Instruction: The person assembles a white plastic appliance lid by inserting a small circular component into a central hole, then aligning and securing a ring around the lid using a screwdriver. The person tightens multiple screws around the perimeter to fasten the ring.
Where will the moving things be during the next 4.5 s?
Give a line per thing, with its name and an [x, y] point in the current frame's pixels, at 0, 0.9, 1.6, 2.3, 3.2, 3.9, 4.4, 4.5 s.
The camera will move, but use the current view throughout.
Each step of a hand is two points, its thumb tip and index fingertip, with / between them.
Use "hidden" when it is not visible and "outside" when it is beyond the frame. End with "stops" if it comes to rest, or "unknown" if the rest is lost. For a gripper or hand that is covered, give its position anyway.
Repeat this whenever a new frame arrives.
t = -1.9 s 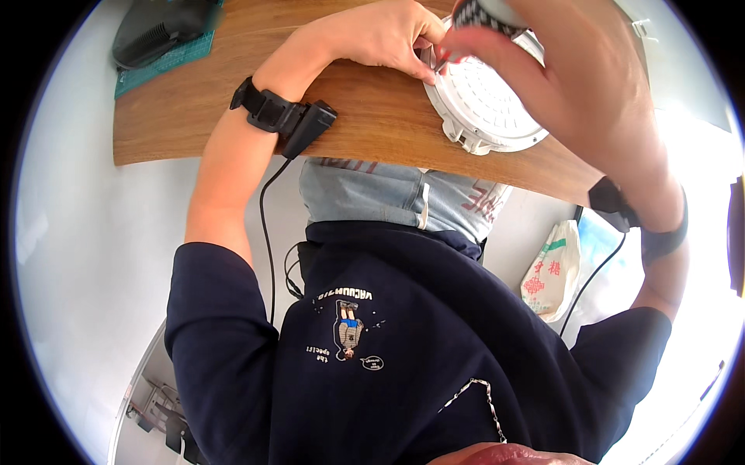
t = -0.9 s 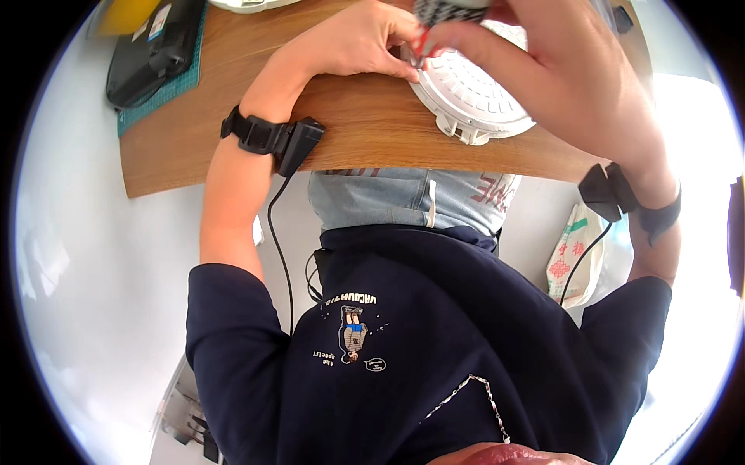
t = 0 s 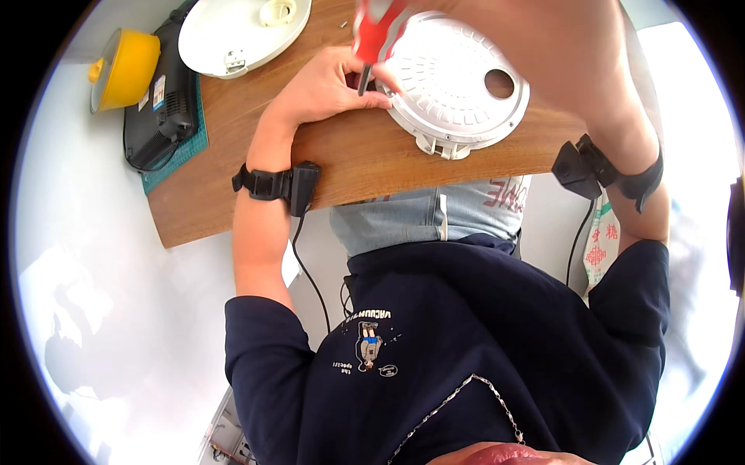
red stars-and-stripes screwdriver: [377, 28] hidden outside outside outside outside outside outside
left hand: [391, 107]/[396, 92] [394, 51]/[406, 41] outside outside outside [523, 21]/[528, 11] stops

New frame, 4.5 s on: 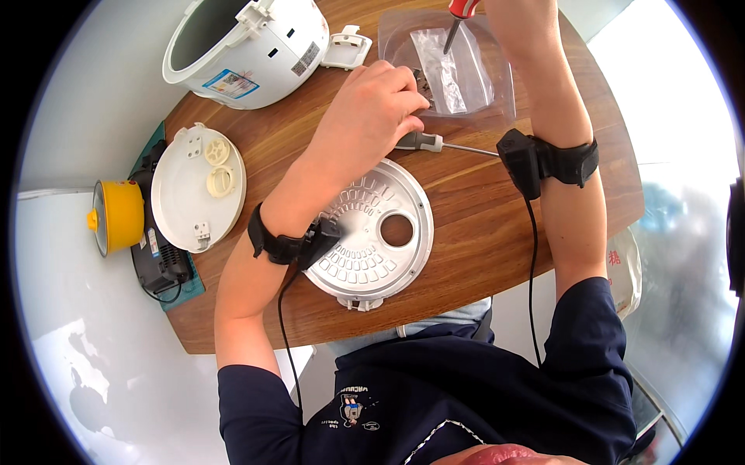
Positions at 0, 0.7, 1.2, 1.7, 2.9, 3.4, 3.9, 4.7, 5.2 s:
red stars-and-stripes screwdriver: [463, 7] [475, 5] [480, 7] [452, 13] hidden hidden hidden [304, 338] [297, 350]
small screw: hidden hidden hidden [399, 52] [351, 143] [362, 194] [372, 241] [341, 317] [339, 323]
left hand: [420, 126]/[421, 107] [411, 66]/[411, 64] [403, 56]/[409, 53] [390, 51]/[390, 45] [338, 149]/[344, 138] [362, 158]/[362, 135] [363, 247]/[367, 223] [358, 281]/[360, 270] [358, 286]/[358, 268]

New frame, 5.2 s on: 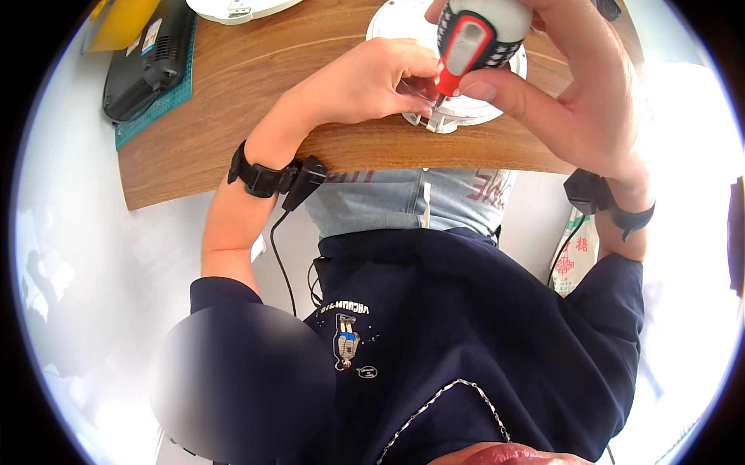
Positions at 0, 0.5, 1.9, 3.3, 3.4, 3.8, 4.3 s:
red stars-and-stripes screwdriver: [466, 49] [470, 85] [474, 88] [482, 87] [478, 91] [476, 112] [503, 108]
left hand: [429, 109]/[441, 87] [432, 107]/[433, 97] [429, 105]/[430, 89] [434, 104]/[432, 92] [434, 104]/[431, 92] [435, 104]/[430, 93] [419, 65]/[418, 34]
right hand: [474, 82]/outside [494, 130]/[474, 61] [522, 150]/[504, 90] [517, 144]/[494, 85] [523, 147]/[501, 88] [530, 147]/[507, 91] [528, 134]/[522, 84]

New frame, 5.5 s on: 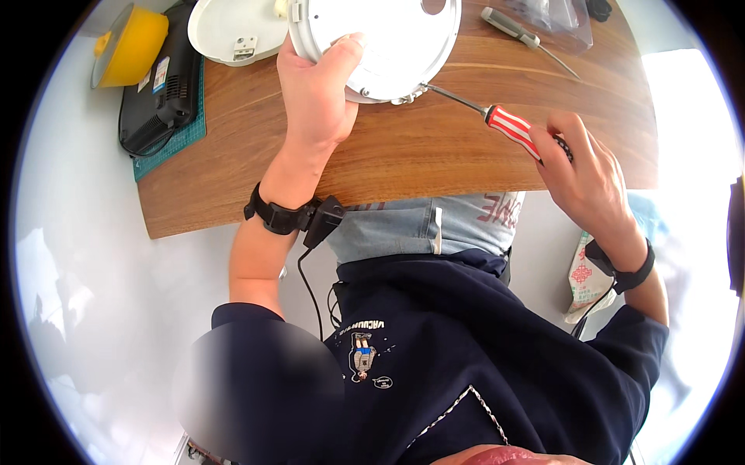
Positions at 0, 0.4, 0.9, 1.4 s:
left hand: [351, 39]/[345, 2] [366, 52]/[366, 26] [377, 54]/[375, 33] [377, 42]/[374, 23]
right hand: [547, 154]/[538, 133] [528, 150]/[524, 152] [523, 137]/[515, 132] [516, 140]/[512, 121]

